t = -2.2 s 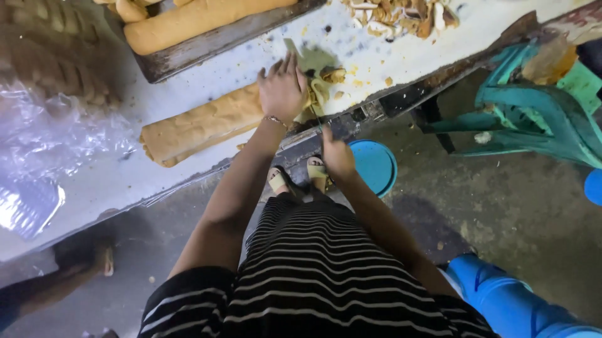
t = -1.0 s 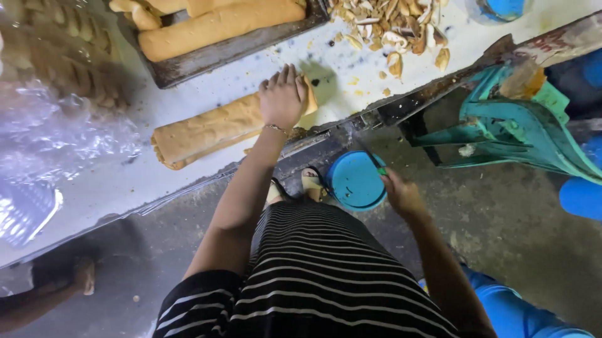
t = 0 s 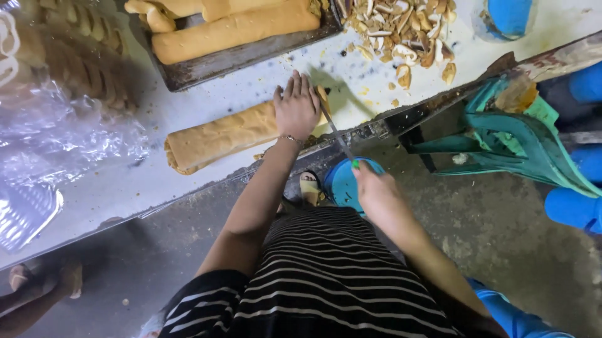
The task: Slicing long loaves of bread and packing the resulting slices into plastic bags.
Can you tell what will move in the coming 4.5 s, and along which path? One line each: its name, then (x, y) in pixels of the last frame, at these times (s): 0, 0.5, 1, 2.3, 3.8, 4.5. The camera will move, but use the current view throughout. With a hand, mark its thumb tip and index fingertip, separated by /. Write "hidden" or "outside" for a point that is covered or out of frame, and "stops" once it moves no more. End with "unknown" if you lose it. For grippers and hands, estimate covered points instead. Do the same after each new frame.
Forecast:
long knife with green handle: (337, 133) (324, 116) (330, 133) (335, 142) (312, 122) (348, 185)
left hand: (312, 89)/(304, 73) (327, 91)/(306, 75) (330, 89)/(305, 74) (309, 91)/(295, 75) (324, 99)/(295, 75) (310, 94)/(295, 77)
right hand: (352, 169)/(351, 165) (336, 146)/(336, 141) (346, 171)/(347, 160) (347, 183)/(352, 170) (327, 159)/(327, 151) (364, 223)/(365, 209)

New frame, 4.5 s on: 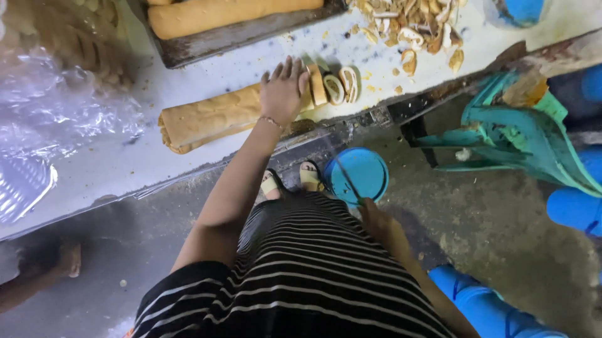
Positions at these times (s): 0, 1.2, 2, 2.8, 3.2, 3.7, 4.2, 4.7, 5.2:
long knife with green handle: (344, 173) (308, 119) (308, 122) (309, 129) (306, 127) (299, 117) (299, 115) (308, 135) (302, 129)
left hand: (309, 77)/(295, 59) (311, 85)/(287, 65) (311, 85)/(286, 64) (285, 81)/(276, 69) (288, 80)/(278, 68) (304, 87)/(279, 68) (306, 89)/(280, 64) (306, 86)/(278, 64) (282, 83)/(269, 67)
right hand: (359, 212)/(361, 197) (320, 152)/(321, 147) (316, 153)/(320, 145) (321, 172)/(327, 164) (315, 162)/(320, 162) (309, 148)/(314, 147) (311, 152)/(314, 141) (326, 175)/(323, 158) (314, 177)/(320, 167)

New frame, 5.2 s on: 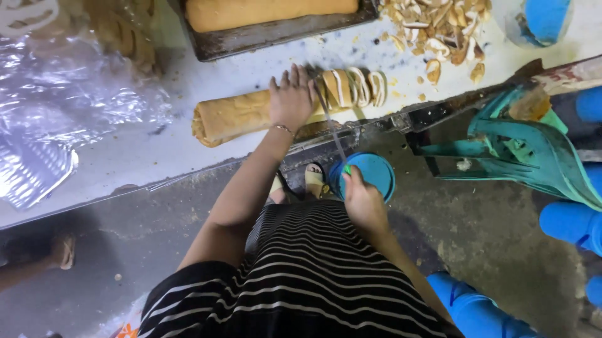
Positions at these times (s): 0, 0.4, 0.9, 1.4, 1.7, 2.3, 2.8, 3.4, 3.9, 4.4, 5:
long knife with green handle: (332, 130) (327, 127) (325, 127) (316, 114) (320, 129) (329, 123) (319, 128) (307, 107) (306, 110) (315, 132) (311, 129)
left hand: (313, 83)/(300, 67) (314, 86)/(301, 67) (330, 93)/(303, 65) (329, 95)/(302, 67) (328, 94)/(301, 66) (306, 85)/(292, 70) (306, 87)/(291, 70) (322, 94)/(294, 68) (322, 95)/(295, 70) (322, 93)/(292, 67) (296, 89)/(283, 71)
right hand: (343, 177)/(347, 167) (339, 167)/(341, 163) (337, 159)/(337, 151) (327, 153)/(329, 139) (327, 160)/(330, 151) (346, 181)/(349, 171) (334, 168)/(333, 158) (320, 146)/(323, 138) (317, 150)/(320, 141) (326, 173)/(328, 161) (320, 171)/(324, 164)

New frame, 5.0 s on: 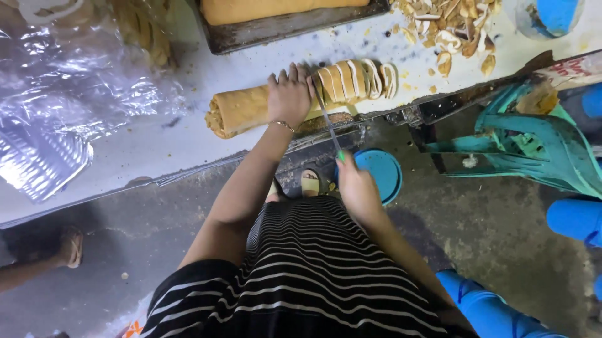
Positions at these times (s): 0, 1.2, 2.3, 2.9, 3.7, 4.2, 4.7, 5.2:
long knife with green handle: (327, 120) (329, 142) (335, 124) (321, 124) (321, 136) (309, 113) (328, 129) (299, 93)
left hand: (312, 81)/(299, 64) (329, 88)/(302, 63) (309, 80)/(294, 62) (314, 83)/(296, 64) (321, 89)/(296, 67) (319, 87)/(295, 65) (300, 82)/(286, 65) (300, 81)/(285, 66)
right hand: (337, 162)/(339, 155) (343, 178)/(343, 169) (351, 183)/(351, 174) (336, 160)/(334, 156) (333, 170)/(331, 161) (318, 149)/(322, 142) (347, 192)/(349, 182) (313, 132)/(313, 131)

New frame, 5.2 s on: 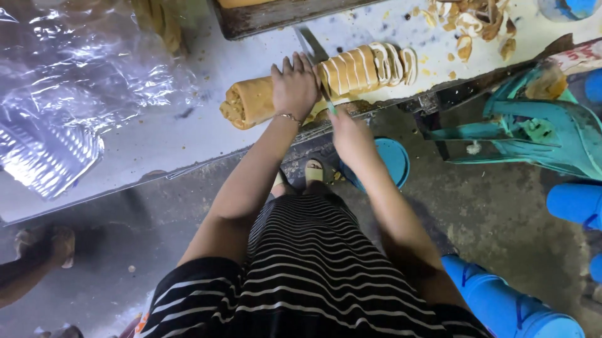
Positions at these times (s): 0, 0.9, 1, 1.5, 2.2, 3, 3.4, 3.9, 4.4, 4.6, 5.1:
long knife with green handle: (320, 81) (336, 137) (333, 131) (347, 158) (310, 79) (309, 89) (316, 113) (342, 165) (403, 157) (351, 129) (312, 109)
long rolled bread loaf: (273, 95) (273, 94) (274, 89) (271, 88) (269, 91) (267, 92) (267, 91) (269, 93) (269, 93) (262, 88) (262, 90)
left hand: (318, 68)/(301, 51) (329, 71)/(303, 53) (330, 71)/(304, 54) (320, 69)/(304, 49) (307, 70)/(292, 50) (325, 75)/(296, 52) (326, 75)/(297, 53) (320, 106)/(319, 91) (340, 74)/(341, 70) (297, 57)/(284, 56) (292, 74)/(281, 63)
right hand: (335, 121)/(333, 120) (347, 171)/(348, 160) (345, 169)/(344, 157) (374, 202)/(368, 193) (328, 125)/(329, 119) (324, 133)/(326, 120) (327, 146)/(329, 134) (377, 211)/(371, 204) (412, 214)/(412, 204) (366, 190)/(365, 179) (326, 158)/(328, 152)

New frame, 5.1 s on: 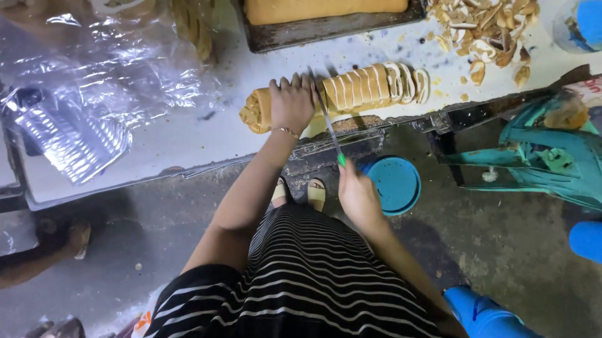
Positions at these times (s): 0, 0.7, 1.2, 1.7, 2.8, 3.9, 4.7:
long knife with green handle: (328, 122) (336, 145) (332, 142) (321, 128) (311, 98) (317, 129) (331, 160)
left hand: (312, 90)/(303, 80) (331, 90)/(306, 73) (332, 92)/(306, 74) (330, 91)/(305, 75) (308, 88)/(295, 72) (324, 92)/(297, 74) (323, 88)/(297, 68)
right hand: (339, 170)/(341, 164) (350, 182)/(351, 172) (342, 175)/(342, 163) (330, 162)/(334, 154) (324, 139)/(328, 128) (326, 161)/(329, 154) (350, 209)/(351, 204)

